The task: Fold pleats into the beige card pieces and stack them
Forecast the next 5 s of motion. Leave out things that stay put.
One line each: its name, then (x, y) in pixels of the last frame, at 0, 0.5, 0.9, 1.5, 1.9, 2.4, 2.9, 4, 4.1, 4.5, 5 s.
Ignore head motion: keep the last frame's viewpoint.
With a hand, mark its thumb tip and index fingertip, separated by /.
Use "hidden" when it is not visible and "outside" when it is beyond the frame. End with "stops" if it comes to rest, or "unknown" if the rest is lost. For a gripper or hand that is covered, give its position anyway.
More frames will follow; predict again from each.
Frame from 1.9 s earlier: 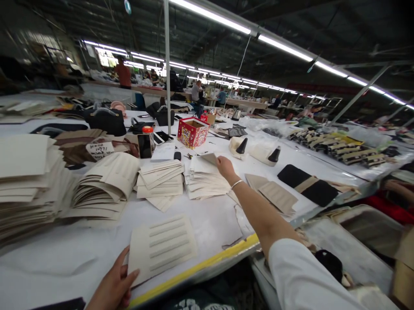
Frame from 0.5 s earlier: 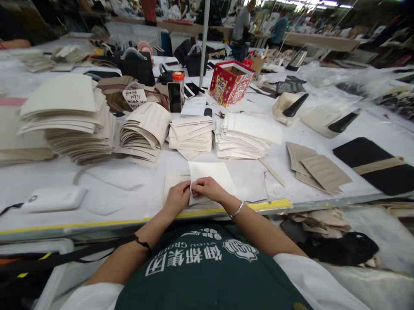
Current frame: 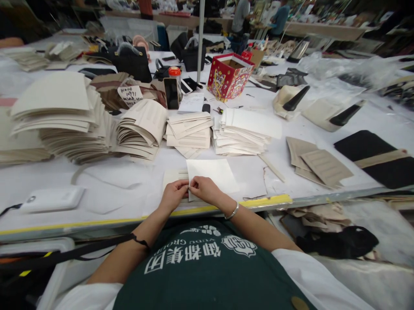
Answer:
beige sheet with white adhesive back: (211, 178) (212, 179) (211, 179) (210, 178) (206, 177) (209, 181) (204, 184) (209, 179) (218, 179) (203, 200) (193, 176)
translucent backing paper: (211, 177) (212, 177) (211, 177) (210, 176) (201, 174) (217, 176) (242, 179) hidden hidden hidden hidden
left hand: (190, 186)/(192, 182) (190, 187)/(193, 184) (191, 187)/(193, 184) (190, 186)/(192, 182) (185, 181)/(184, 174) (200, 190)/(202, 179) (221, 203)/(211, 165) (197, 195)/(199, 175) (194, 186)/(196, 175) (180, 199)/(187, 193) (184, 188)/(179, 177)
right hand: (191, 188)/(192, 189) (195, 188)/(192, 191) (194, 188)/(192, 189) (194, 187)/(193, 187) (216, 169)/(217, 171) unknown

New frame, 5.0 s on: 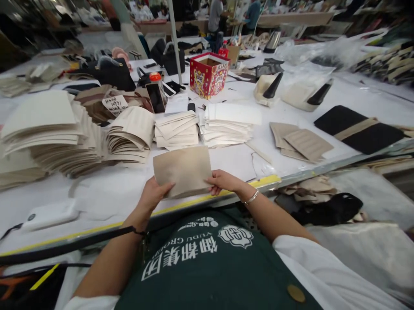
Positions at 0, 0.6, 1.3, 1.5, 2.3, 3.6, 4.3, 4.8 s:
beige sheet with white adhesive back: (183, 171) (183, 174) (182, 175) (182, 174) (183, 175) (188, 177) (183, 176) (181, 178)
left hand: (175, 182)/(171, 174) (175, 184)/(171, 178) (177, 184)/(172, 178) (178, 184)/(172, 178) (178, 184)/(172, 179) (171, 193)/(169, 189) (205, 193)/(212, 188) (210, 191)/(213, 187)
right hand: (201, 181)/(206, 183) (207, 181)/(212, 182) (212, 179)/(215, 181) (213, 178)/(215, 181) (214, 179)/(214, 182) (211, 182)/(215, 185) (212, 180)/(214, 182) (208, 172)/(211, 172)

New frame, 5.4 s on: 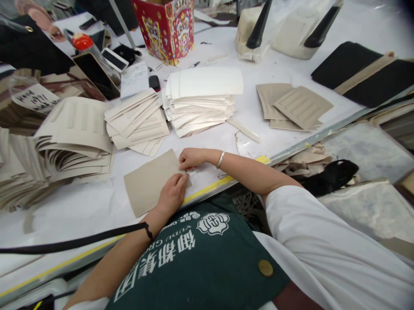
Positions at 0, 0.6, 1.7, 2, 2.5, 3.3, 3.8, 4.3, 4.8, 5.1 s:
left hand: (185, 184)/(189, 179) (186, 184)/(186, 179) (171, 185)/(173, 176) (170, 218)/(168, 201) (153, 230)/(148, 215) (159, 201)/(154, 192) (157, 195)/(153, 186) (150, 183)/(149, 178) (152, 177)/(152, 170) (147, 181)/(145, 172)
right hand: (182, 169)/(187, 171) (181, 163)/(182, 165) (172, 146)/(172, 138) (179, 207)/(168, 203) (189, 200)/(180, 196) (162, 196)/(161, 190) (161, 190)/(159, 183) (157, 182)/(156, 177) (155, 173)/(152, 170) (163, 170)/(161, 168)

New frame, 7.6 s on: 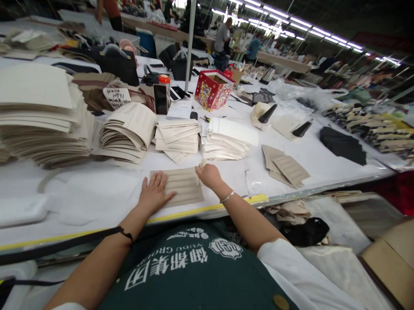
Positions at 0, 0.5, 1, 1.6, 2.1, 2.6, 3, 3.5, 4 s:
beige sheet with white adhesive back: (177, 186) (177, 186) (177, 186) (173, 195) stops
flat cream creasing stick: (201, 170) (172, 167) (217, 190) (220, 182) (201, 179) (193, 171) (187, 171) (181, 174) (178, 169)
left hand: (173, 191)/(167, 176) (155, 186)/(158, 171) (171, 185)/(170, 171) (183, 206)/(185, 191) (186, 202)/(184, 186) (186, 201)/(182, 184) (177, 210)/(174, 183) stops
right hand: (196, 171)/(201, 177) (167, 169)/(166, 171) (208, 188)/(208, 190) (212, 183)/(210, 185) (194, 181)/(197, 187) (187, 175)/(187, 178) (182, 175)/(182, 175) (177, 176)/(178, 177) (175, 175)/(176, 175)

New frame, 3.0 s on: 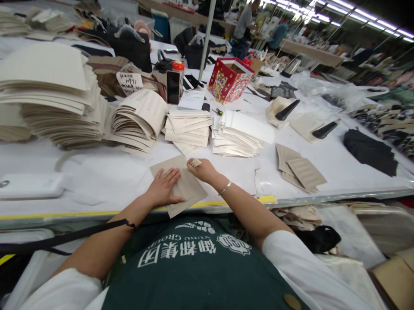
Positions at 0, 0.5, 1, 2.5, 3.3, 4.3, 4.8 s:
flat cream creasing stick: (195, 164) (188, 166) (186, 160) (182, 164) (190, 178) (180, 176) (175, 174)
left hand: (182, 201)/(181, 174) (183, 201)/(181, 174) (182, 202)/(180, 174) (183, 201)/(176, 171) (176, 204)/(171, 173) (173, 204)/(172, 173) (172, 202)/(167, 172)
right hand: (190, 167)/(190, 167) (185, 168)/(185, 168) (182, 166)/(183, 167) (179, 171)/(181, 171) (182, 179)/(185, 182) (175, 177)/(176, 177) (171, 177)/(173, 177)

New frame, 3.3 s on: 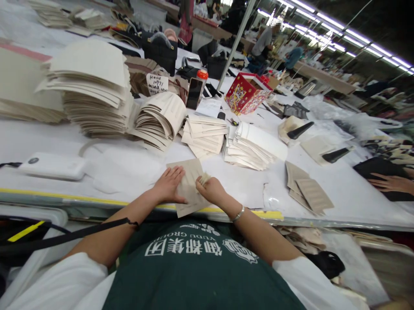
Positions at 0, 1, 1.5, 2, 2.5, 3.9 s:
beige sheet with white adhesive back: (189, 186) (189, 186) (189, 186) (189, 186) (189, 186) (210, 186)
flat cream creasing stick: (203, 180) (193, 177) (189, 173) (189, 178) (185, 178) (249, 218)
left hand: (186, 202)/(184, 172) (184, 202)/(185, 172) (182, 200)/(180, 170) (177, 198)/(179, 169) (176, 198)/(179, 168) (198, 200)/(200, 195)
right hand: (196, 180)/(197, 182) (190, 176)/(189, 177) (186, 176)/(187, 176) (183, 177)/(182, 179) (181, 180)/(181, 181) (232, 203)/(231, 209)

